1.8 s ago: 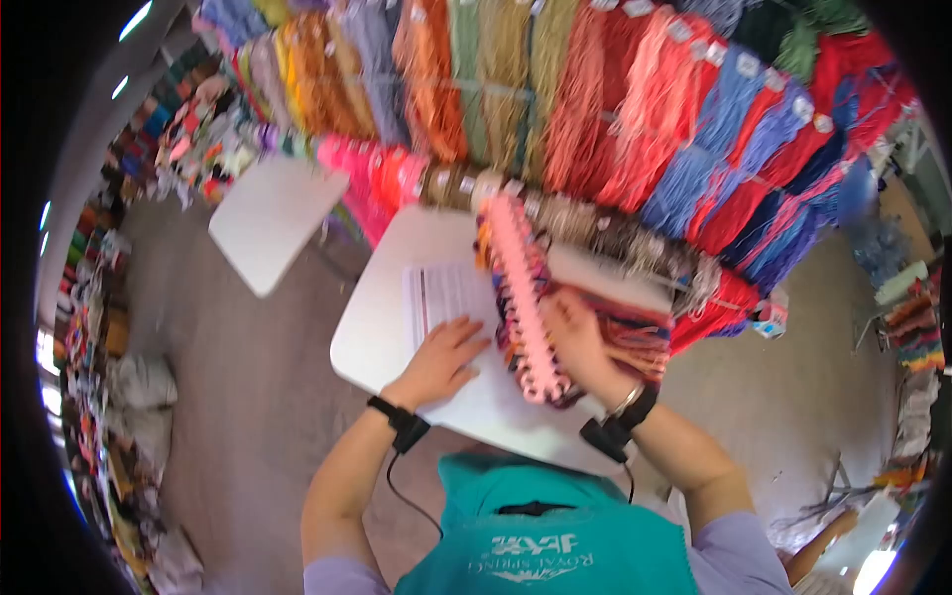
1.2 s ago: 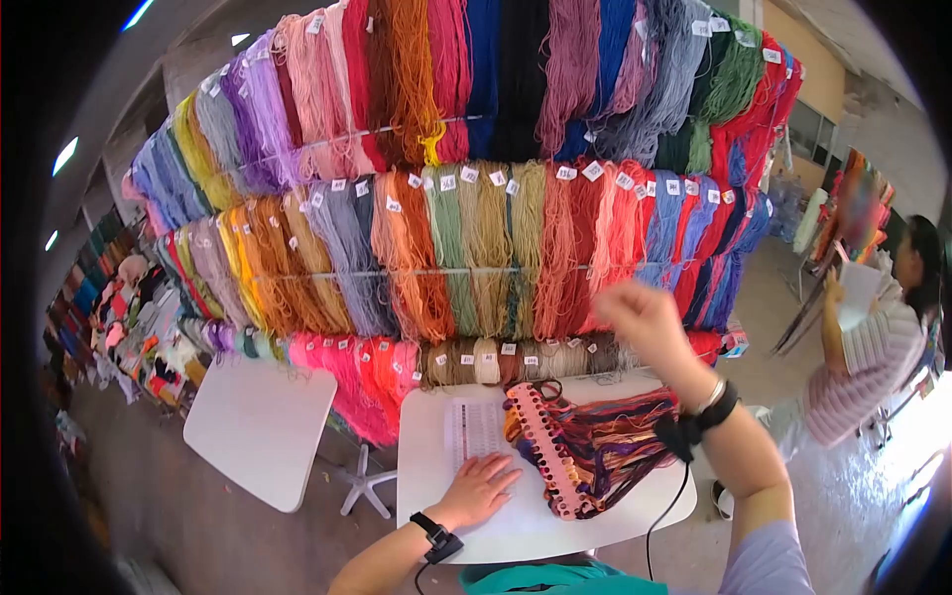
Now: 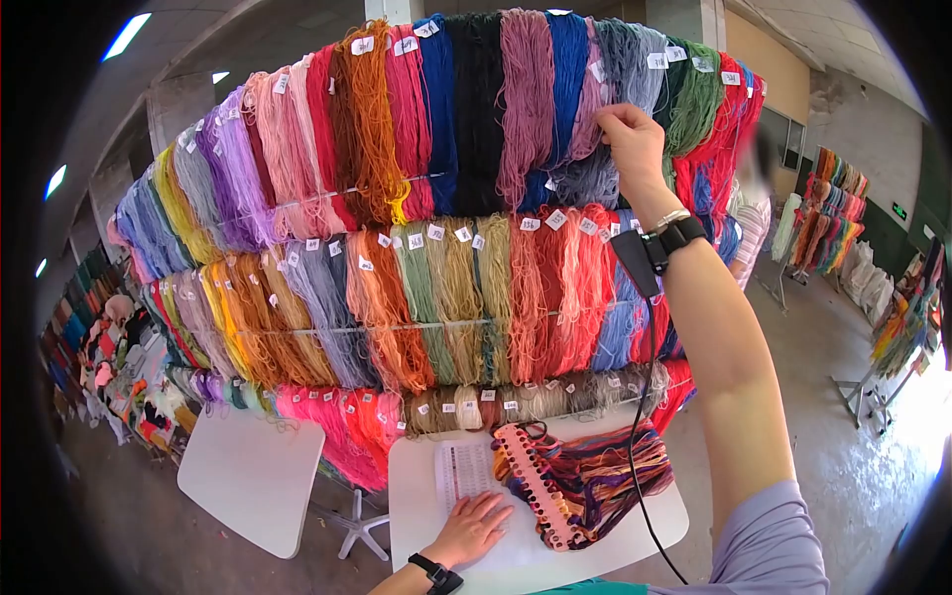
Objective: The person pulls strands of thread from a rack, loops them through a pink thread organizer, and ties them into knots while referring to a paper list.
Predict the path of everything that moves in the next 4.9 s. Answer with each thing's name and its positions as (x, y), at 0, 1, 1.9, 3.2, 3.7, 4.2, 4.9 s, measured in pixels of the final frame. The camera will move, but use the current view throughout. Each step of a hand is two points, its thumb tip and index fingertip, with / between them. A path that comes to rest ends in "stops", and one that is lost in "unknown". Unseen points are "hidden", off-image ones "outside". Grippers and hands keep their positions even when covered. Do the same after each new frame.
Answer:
mauve thread strands: hidden hidden hidden (601, 105) (609, 121) (607, 225) (683, 305)
right hand: (599, 113)/(596, 113) (589, 108)/(593, 108) (608, 125)/(607, 123) (600, 112)/(602, 113) (619, 120)/(621, 122) (618, 294)/(620, 295) (695, 261)/(693, 260)

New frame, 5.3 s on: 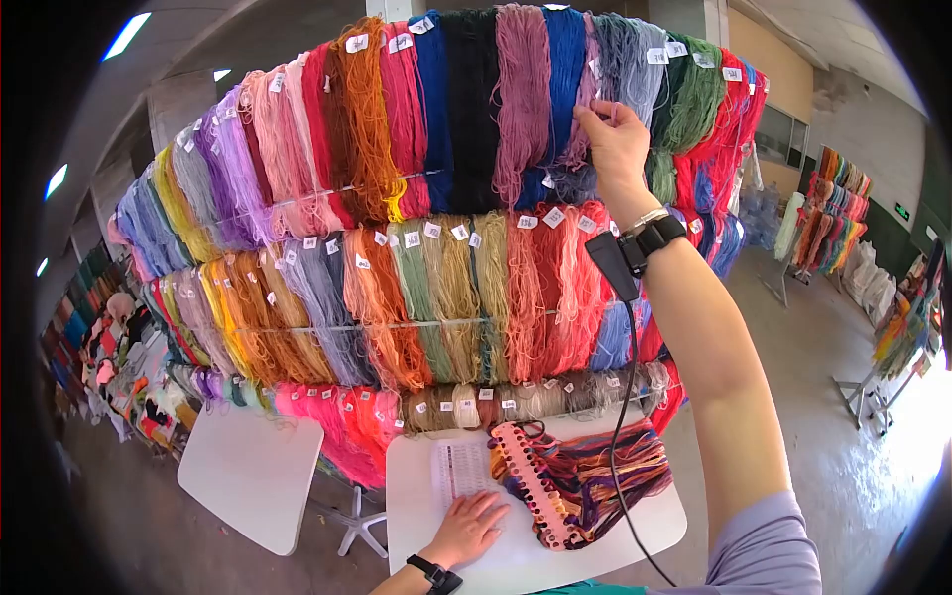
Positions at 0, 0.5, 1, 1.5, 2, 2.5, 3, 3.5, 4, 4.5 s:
mauve thread strands: (586, 149) (602, 154) (602, 150) (596, 148) (601, 150) (701, 344) (679, 318) (599, 155) (617, 222) (639, 250)
right hand: (579, 108)/(589, 107) (599, 116)/(602, 119) (607, 118)/(607, 119) (606, 120)/(598, 121) (609, 123)/(597, 129) (721, 472)/(721, 470) (690, 256)/(680, 253) (590, 116)/(594, 115) (617, 133)/(623, 133) (656, 146)/(647, 146)

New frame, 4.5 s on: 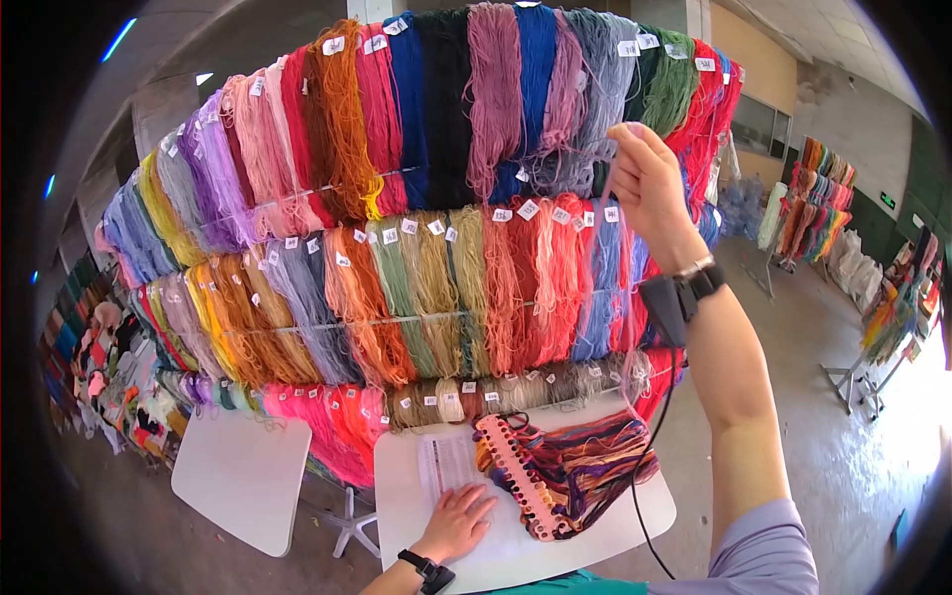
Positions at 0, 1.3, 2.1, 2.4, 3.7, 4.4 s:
mauve thread strands: (610, 238) (732, 467) (818, 407) (807, 423) (621, 482) (544, 513)
left hand: (487, 524)/(494, 500) (715, 472)/(714, 472) (689, 460)/(692, 459) (760, 427)/(765, 404) (618, 472)/(616, 463) (533, 543)/(538, 539)
right hand: (624, 136)/(616, 136) (756, 446)/(750, 453) (932, 326)/(929, 308) (864, 379)/(860, 380) (620, 498)/(606, 455) (548, 512)/(547, 512)

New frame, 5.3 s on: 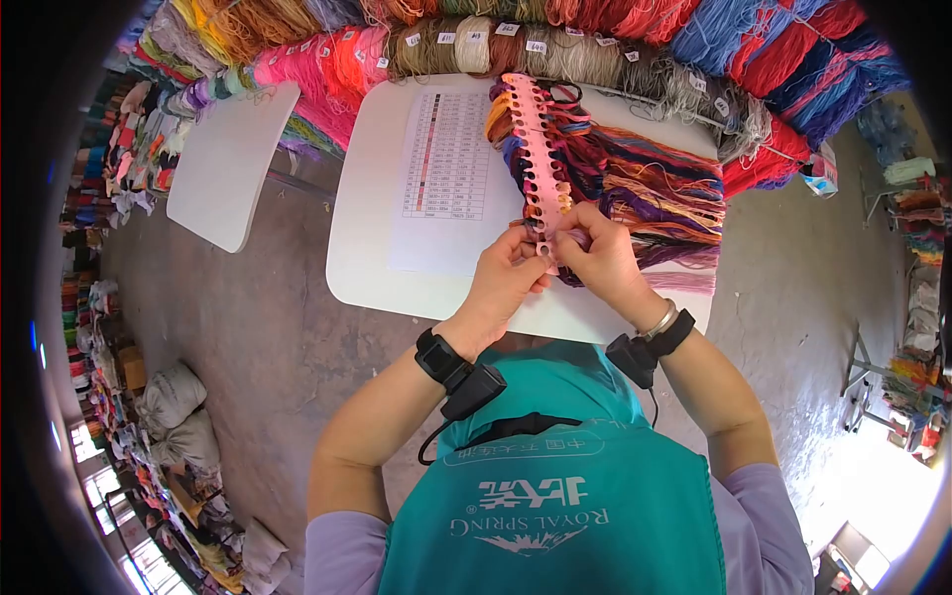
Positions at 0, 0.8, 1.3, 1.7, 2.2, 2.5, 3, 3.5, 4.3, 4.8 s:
mauve thread strands: (547, 245) (547, 239) (563, 237) (559, 236) (527, 244) (512, 252) (516, 248) (510, 246) (500, 262) (510, 261)
left hand: (552, 259)/(550, 240) (541, 241)/(549, 242) (550, 242)/(556, 238) (544, 241)/(550, 237) (508, 244)/(512, 245) (494, 251)/(506, 256) (519, 252)/(531, 258) (498, 251)/(505, 250) (474, 264)/(470, 250) (476, 268)/(477, 268)
right hand: (561, 237)/(564, 234) (559, 239)/(563, 234) (563, 260)/(569, 213) (568, 254)/(573, 204) (558, 255)/(562, 209) (531, 261)/(535, 216) (514, 248)/(530, 216) (518, 235)/(525, 220) (533, 222)/(560, 180) (539, 187)/(539, 196)

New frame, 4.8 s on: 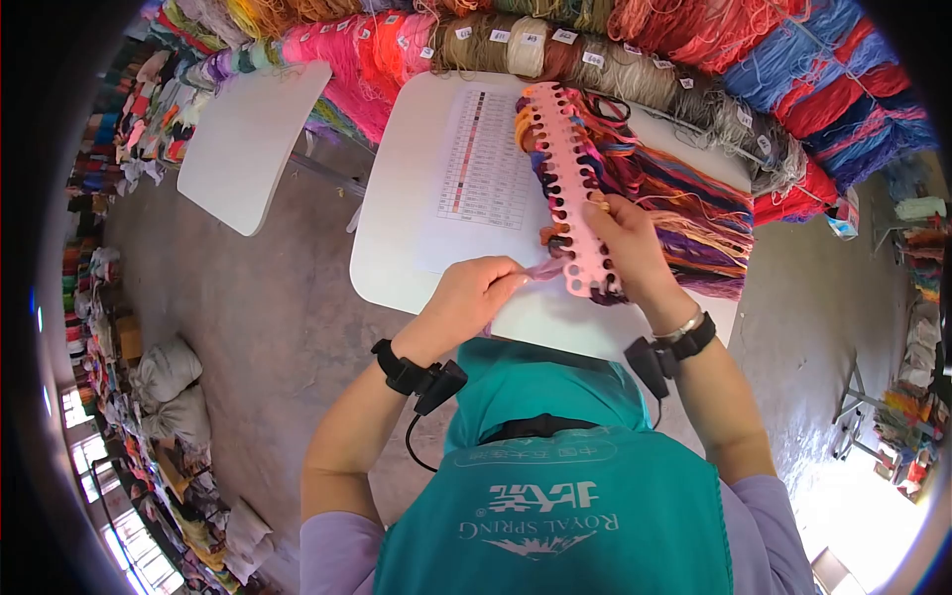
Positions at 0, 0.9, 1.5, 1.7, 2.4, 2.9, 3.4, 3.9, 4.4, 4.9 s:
pink thread organizer with threads: (570, 184) (599, 203) (597, 203) (596, 200) (601, 192) (607, 188) (625, 196) (630, 211) stops
mauve thread strands: (541, 272) (587, 336) stops
left hand: (518, 283)/(517, 282) (477, 197)/(480, 161) (479, 195)/(484, 158) (478, 195)/(485, 159) (478, 195)/(486, 159) (557, 234)/(564, 221) (581, 239)/(580, 230) (465, 137)/(473, 115) (455, 126)/(464, 104) (452, 135)/(463, 109)
right hand: (588, 207)/(586, 215) (615, 232)/(608, 236) (613, 235)/(607, 233) (613, 234)/(607, 232) (620, 238)/(611, 225) (627, 234)/(615, 223) (646, 238)/(635, 226) (650, 251)/(642, 242) stops

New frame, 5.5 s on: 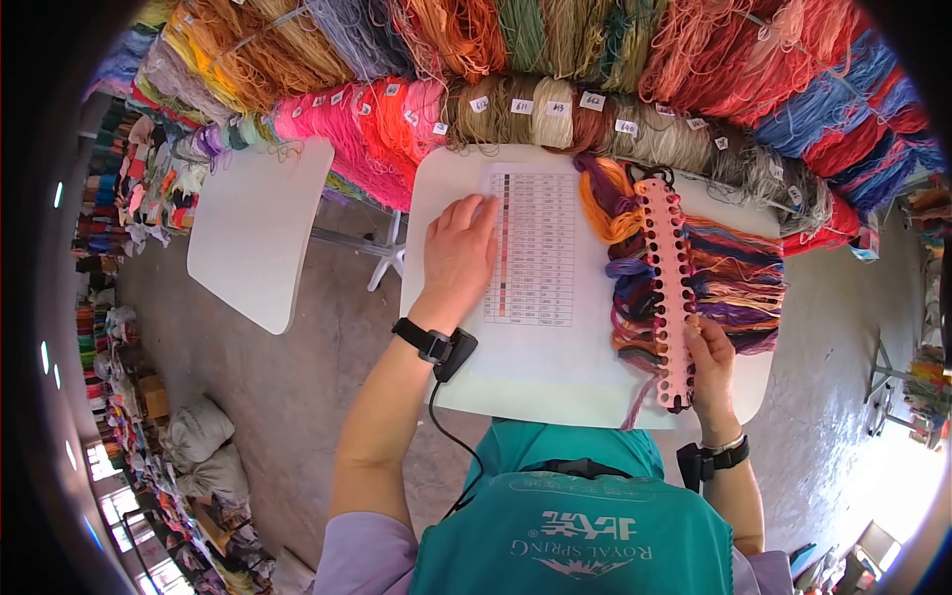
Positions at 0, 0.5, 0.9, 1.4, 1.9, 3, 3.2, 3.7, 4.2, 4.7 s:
pink thread organizer with threads: (669, 290) (665, 291) (646, 295) stops
brown thread strand: hidden hidden hidden hidden hidden hidden (811, 408) (805, 449) (760, 433) (736, 399)
left hand: (490, 233)/(494, 200) (481, 240)/(487, 207) (473, 248)/(478, 212) (451, 259)/(465, 215) (443, 258)/(452, 213) (447, 259)/(458, 214) (449, 256)/(462, 219) (767, 457)/(804, 425) (694, 402)/(690, 408) (620, 332)/(622, 340)
right hand: (691, 329)/(684, 321) (685, 332)/(681, 323) (668, 332)/(678, 336) unknown

